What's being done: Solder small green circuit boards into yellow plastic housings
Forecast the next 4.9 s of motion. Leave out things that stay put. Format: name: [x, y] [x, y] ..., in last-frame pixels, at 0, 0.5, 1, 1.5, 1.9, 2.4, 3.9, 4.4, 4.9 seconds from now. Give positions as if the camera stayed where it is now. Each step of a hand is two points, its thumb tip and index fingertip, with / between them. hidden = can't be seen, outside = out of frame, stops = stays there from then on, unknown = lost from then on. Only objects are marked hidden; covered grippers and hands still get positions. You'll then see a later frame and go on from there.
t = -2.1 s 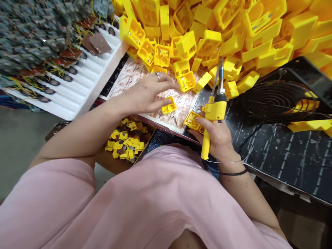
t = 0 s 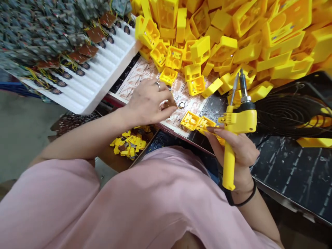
yellow soldering gun: [236, 127] [240, 139] [260, 166] [229, 155] [238, 158] [243, 157] [230, 163] [247, 158] [263, 152]
left hand: [173, 107]/[168, 102] [176, 107]/[175, 107] [183, 113]/[183, 115] [183, 112]/[181, 115] [184, 113]/[182, 116] [184, 115]/[183, 109] [182, 116]/[177, 118] [182, 116]/[177, 118] [176, 91]/[167, 92]
right hand: [207, 132]/[210, 131] [213, 139]/[217, 143] [253, 169]/[271, 141] [212, 152]/[222, 156] [223, 152]/[228, 155] [227, 151]/[253, 142] [220, 159]/[224, 166] unknown

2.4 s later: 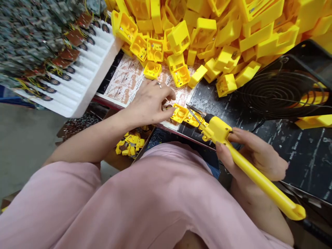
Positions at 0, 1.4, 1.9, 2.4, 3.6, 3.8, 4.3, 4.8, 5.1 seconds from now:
yellow soldering gun: [228, 144] [214, 152] [232, 144] [250, 137] [231, 153] [228, 156] [228, 162] [223, 159] [223, 160]
yellow plastic housing: [193, 118] [193, 118] [193, 118] [193, 118] [193, 118] [188, 115] stops
left hand: [172, 108]/[172, 102] [170, 109]/[166, 112] [170, 109]/[167, 112] [162, 85]/[155, 86] [174, 110]/[172, 113] stops
right hand: [215, 140]/[234, 127] [206, 149]/[208, 155] unknown

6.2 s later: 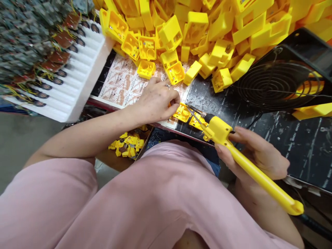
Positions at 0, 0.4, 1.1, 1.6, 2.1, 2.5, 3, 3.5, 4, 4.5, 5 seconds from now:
yellow soldering gun: [229, 144] [223, 143] [231, 144] [232, 129] [233, 114] [224, 110] [219, 106] [216, 107] [212, 104] [203, 107] [194, 91]
yellow plastic housing: [197, 121] [197, 121] [197, 121] [197, 121] [197, 121] [200, 120] [193, 117] [193, 116] [193, 116] [188, 118] hidden
yellow plastic housing: [146, 69] [146, 69] [146, 69] [146, 69] [146, 69] [146, 69] [146, 69] [146, 69] [170, 107] [176, 110] [176, 110]
yellow plastic housing: [175, 73] [175, 73] [175, 73] [175, 73] [175, 73] [175, 73] [177, 73] [175, 109] stops
left hand: [174, 103]/[174, 106] [175, 101]/[175, 105] [176, 101]/[175, 105] [177, 100]/[174, 106] [173, 97]/[171, 101] [173, 123]/[179, 107] [173, 84]/[177, 55] [158, 86]/[156, 70] [162, 111]/[167, 99] outside/[77, 0] unknown
right hand: [214, 142]/[228, 131] [208, 141]/[215, 142] [214, 144]/[219, 145] unknown

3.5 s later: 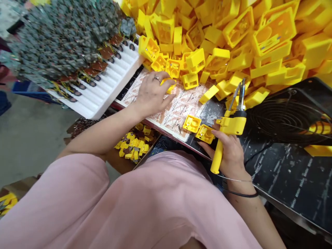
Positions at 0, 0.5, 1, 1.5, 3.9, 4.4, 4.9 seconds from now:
yellow soldering gun: [229, 130] [226, 127] [218, 129] [210, 113] hidden hidden [249, 177]
yellow plastic housing: [206, 134] [206, 135] [201, 136] hidden [230, 151] stops
yellow plastic housing: [168, 85] [183, 120] [187, 124] [187, 124] [187, 124] [187, 124] [194, 130]
yellow plastic housing: [192, 124] [192, 124] [192, 124] [192, 127] [215, 137] stops
left hand: [176, 101]/[177, 87] [176, 124]/[183, 114] [134, 25]/[126, 28] unknown
right hand: [205, 140]/[212, 129] [199, 139]/[207, 126] [197, 133]/[197, 122] [191, 128]/[187, 116] unknown

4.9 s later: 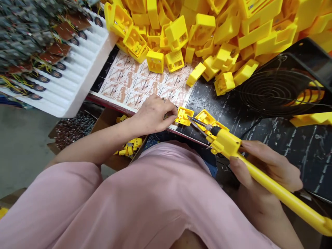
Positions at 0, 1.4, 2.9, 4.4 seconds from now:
yellow soldering gun: [239, 154] [236, 155] hidden [259, 139]
left hand: [173, 115]/[173, 117] [172, 116]/[172, 117] [170, 115]/[170, 117] [170, 104]/[173, 99]
right hand: [226, 151]/[249, 142] [233, 160]/[229, 159] unknown

